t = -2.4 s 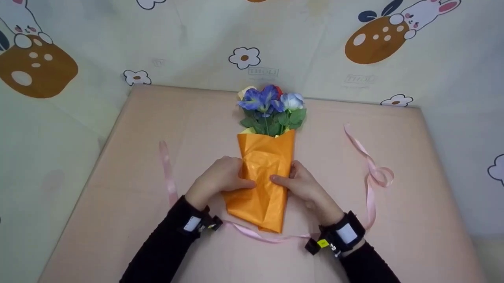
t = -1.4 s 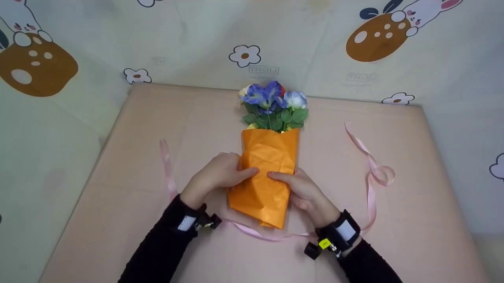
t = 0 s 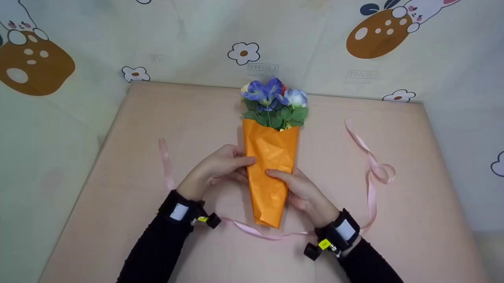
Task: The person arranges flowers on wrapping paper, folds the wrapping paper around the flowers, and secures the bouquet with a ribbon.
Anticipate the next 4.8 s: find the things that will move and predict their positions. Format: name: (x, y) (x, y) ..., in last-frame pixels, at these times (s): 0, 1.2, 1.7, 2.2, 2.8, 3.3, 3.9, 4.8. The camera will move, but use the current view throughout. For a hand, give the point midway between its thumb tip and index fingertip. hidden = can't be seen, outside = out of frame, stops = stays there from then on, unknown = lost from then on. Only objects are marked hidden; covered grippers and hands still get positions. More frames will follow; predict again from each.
flower bouquet in orange wrapping paper: (271, 149) (267, 159) (274, 153) (273, 150) (272, 146) (275, 147) (276, 149) (275, 151)
pink satin ribbon: (303, 233) (303, 233) (303, 233) (303, 233) (290, 192) (299, 167) (300, 180) (304, 185)
left hand: (253, 165) (239, 147) (251, 163) (258, 173) (257, 166) (263, 172) (265, 174) (218, 183)
right hand: (263, 169) (263, 186) (266, 179) unknown

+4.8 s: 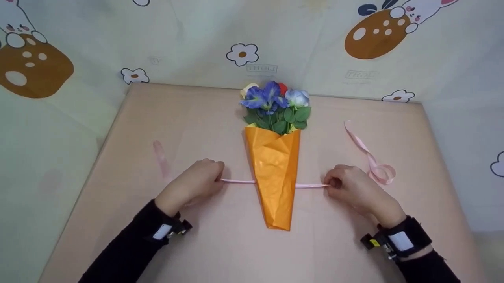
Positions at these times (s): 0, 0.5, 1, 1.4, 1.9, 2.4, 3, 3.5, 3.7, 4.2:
pink satin ribbon: (303, 186) (303, 183) (303, 183) (302, 183) (302, 182) (302, 182) (302, 182) (303, 182) (301, 181) (302, 175)
left hand: (217, 184) (202, 175) (194, 175) (192, 173) (197, 156) (211, 162) (228, 156) (244, 137) (250, 132) (266, 136)
right hand: (322, 189) (352, 182) (361, 188) (368, 184) (366, 176) (359, 171) (353, 169) (335, 159) (328, 153) (311, 144)

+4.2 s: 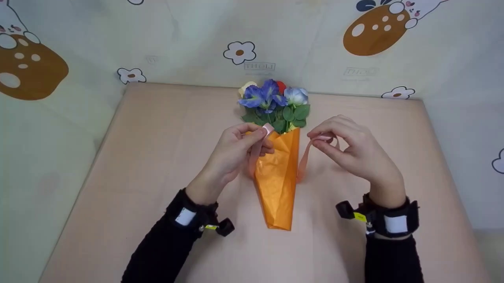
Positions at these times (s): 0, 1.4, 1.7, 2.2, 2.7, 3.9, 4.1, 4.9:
pink satin ribbon: (301, 175) (292, 150) (288, 146) (299, 170) (285, 144) (290, 152) stops
left hand: (264, 136) (286, 151) (279, 146) (245, 119) (281, 144) (278, 142) (284, 143) (285, 149)
right hand: (310, 143) (298, 143) (306, 147) (312, 152) (304, 152) (296, 151) (294, 148) (284, 128)

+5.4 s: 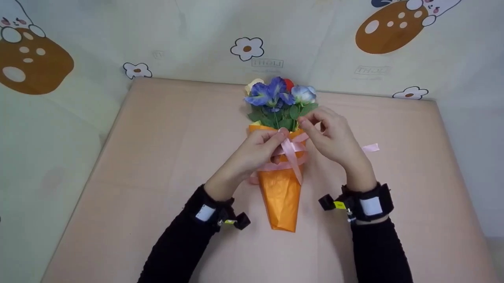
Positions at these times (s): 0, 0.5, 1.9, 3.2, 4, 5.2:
pink satin ribbon: (291, 153) (289, 153) (293, 159) (291, 162) (289, 158) (283, 179)
left hand: (288, 143) (282, 141) (284, 160) (268, 178) (251, 155) (175, 177)
right hand: (297, 126) (289, 154) (295, 151) (295, 149) (303, 153) (354, 182)

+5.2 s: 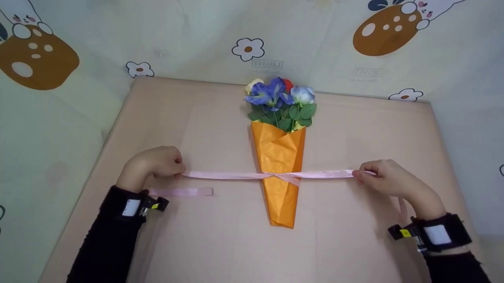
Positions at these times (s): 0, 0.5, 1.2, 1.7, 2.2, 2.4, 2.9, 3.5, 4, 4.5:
left hand: (175, 174) (241, 184) (235, 188) (208, 189) (211, 185) (221, 180) (254, 184) (241, 187) (239, 185) (235, 174)
right hand: (352, 180) (302, 177) (309, 183) (332, 186) (338, 186) (333, 185) (300, 187) (309, 186) (312, 185) (317, 184)

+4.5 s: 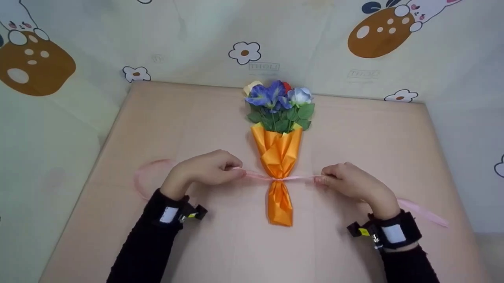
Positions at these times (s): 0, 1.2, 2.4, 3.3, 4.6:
pink satin ribbon: (278, 179) (285, 179) (283, 179) (282, 179) (285, 171)
left hand: (235, 179) (253, 111) (284, 154) (286, 160) (287, 148)
right hand: (317, 186) (325, 151) (306, 130) (296, 129) (301, 148)

